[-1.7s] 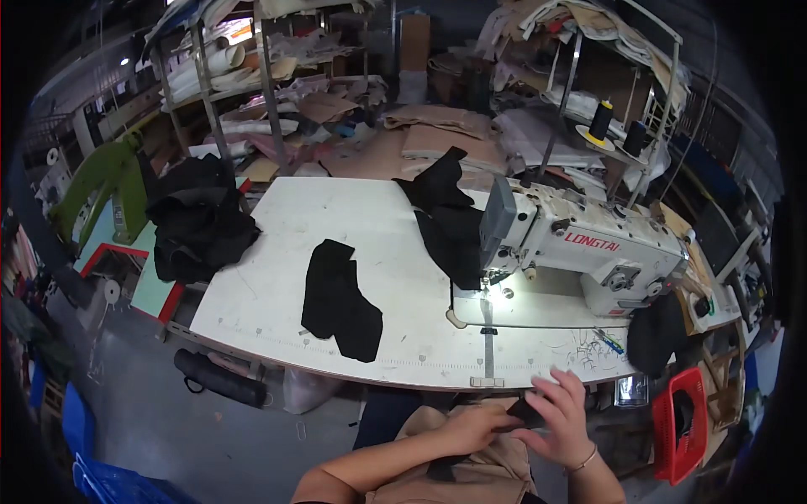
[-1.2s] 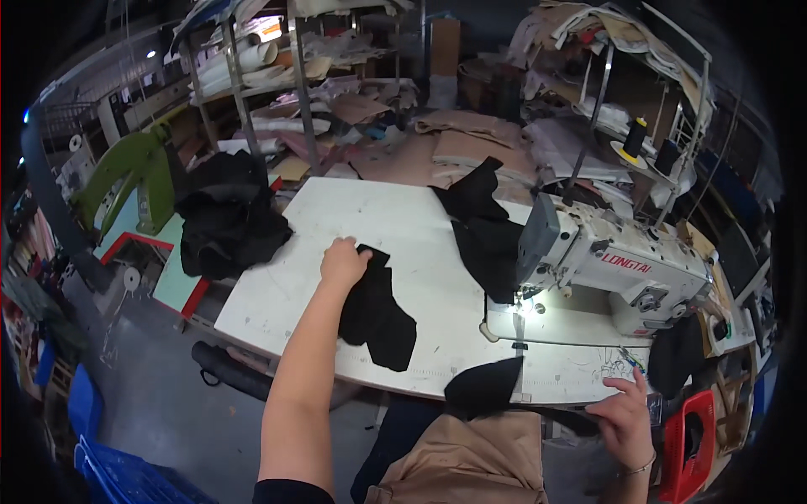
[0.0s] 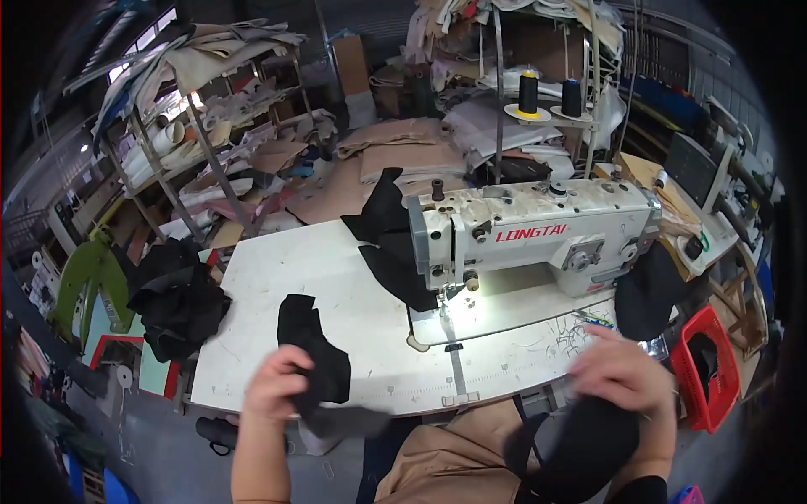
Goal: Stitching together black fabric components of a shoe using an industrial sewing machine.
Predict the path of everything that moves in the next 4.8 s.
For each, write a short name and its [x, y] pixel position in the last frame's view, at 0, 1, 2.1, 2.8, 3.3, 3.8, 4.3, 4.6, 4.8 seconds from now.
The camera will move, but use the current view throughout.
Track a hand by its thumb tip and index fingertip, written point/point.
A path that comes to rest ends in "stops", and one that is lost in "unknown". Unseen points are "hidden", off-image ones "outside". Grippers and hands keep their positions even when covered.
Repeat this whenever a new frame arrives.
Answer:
narrow curved black fabric piece: [323, 406] [413, 382] [446, 365] [443, 365] [444, 364] [445, 364] [447, 362] [445, 358] [450, 356]
wide curved black fabric piece: [586, 447] [506, 391] [498, 367] [498, 363] [498, 362] [500, 361] [500, 355] [498, 338] [498, 338]
left hand: [298, 386]/[308, 353] [431, 335]/[437, 327] [435, 322]/[436, 318] [436, 319]/[436, 316] [436, 316]/[437, 313] [436, 316]/[438, 311] [438, 315]/[439, 308] stops
right hand: [588, 391]/[579, 395] [482, 348]/[482, 331] [463, 317]/[483, 307] [461, 314]/[478, 291] [461, 310]/[477, 290] [463, 314]/[483, 296] [467, 310]/[480, 291] [570, 297]/[574, 292] [610, 295]/[619, 295]

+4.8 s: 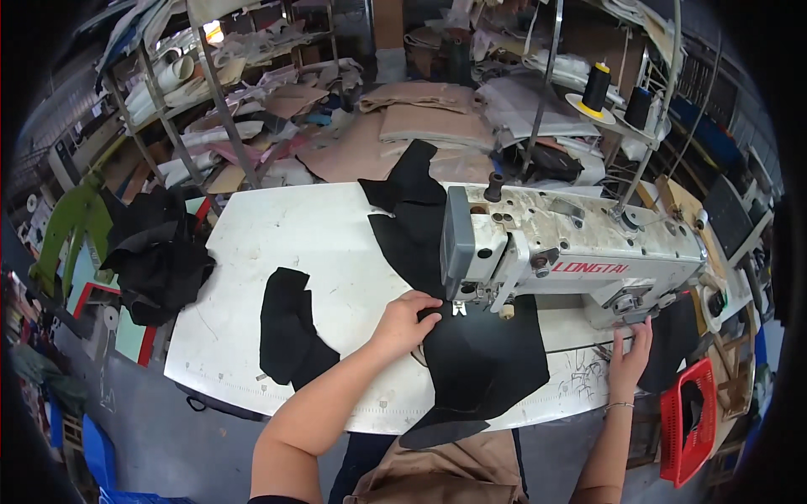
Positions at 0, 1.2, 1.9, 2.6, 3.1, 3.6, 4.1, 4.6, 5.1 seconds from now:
narrow curved black fabric piece: [445, 374] [435, 374] [441, 364] [434, 351] [435, 350] [435, 347] [436, 344] stops
left hand: [437, 317]/[439, 305] [477, 394]/[478, 353] [447, 420]/[447, 377] [420, 369]/[430, 346] [435, 411]/[462, 385] [425, 407]/[462, 390] [450, 400]/[472, 372] [416, 396]/[438, 367] [432, 379]/[443, 369]
right hand: [623, 329]/[632, 332] [530, 405]/[535, 369] [497, 407]/[480, 380] [474, 433]/[460, 406] [458, 435]/[451, 410] [460, 433]/[449, 418] [454, 424]/[445, 403] [448, 421]/[440, 393] [452, 425]/[445, 393]

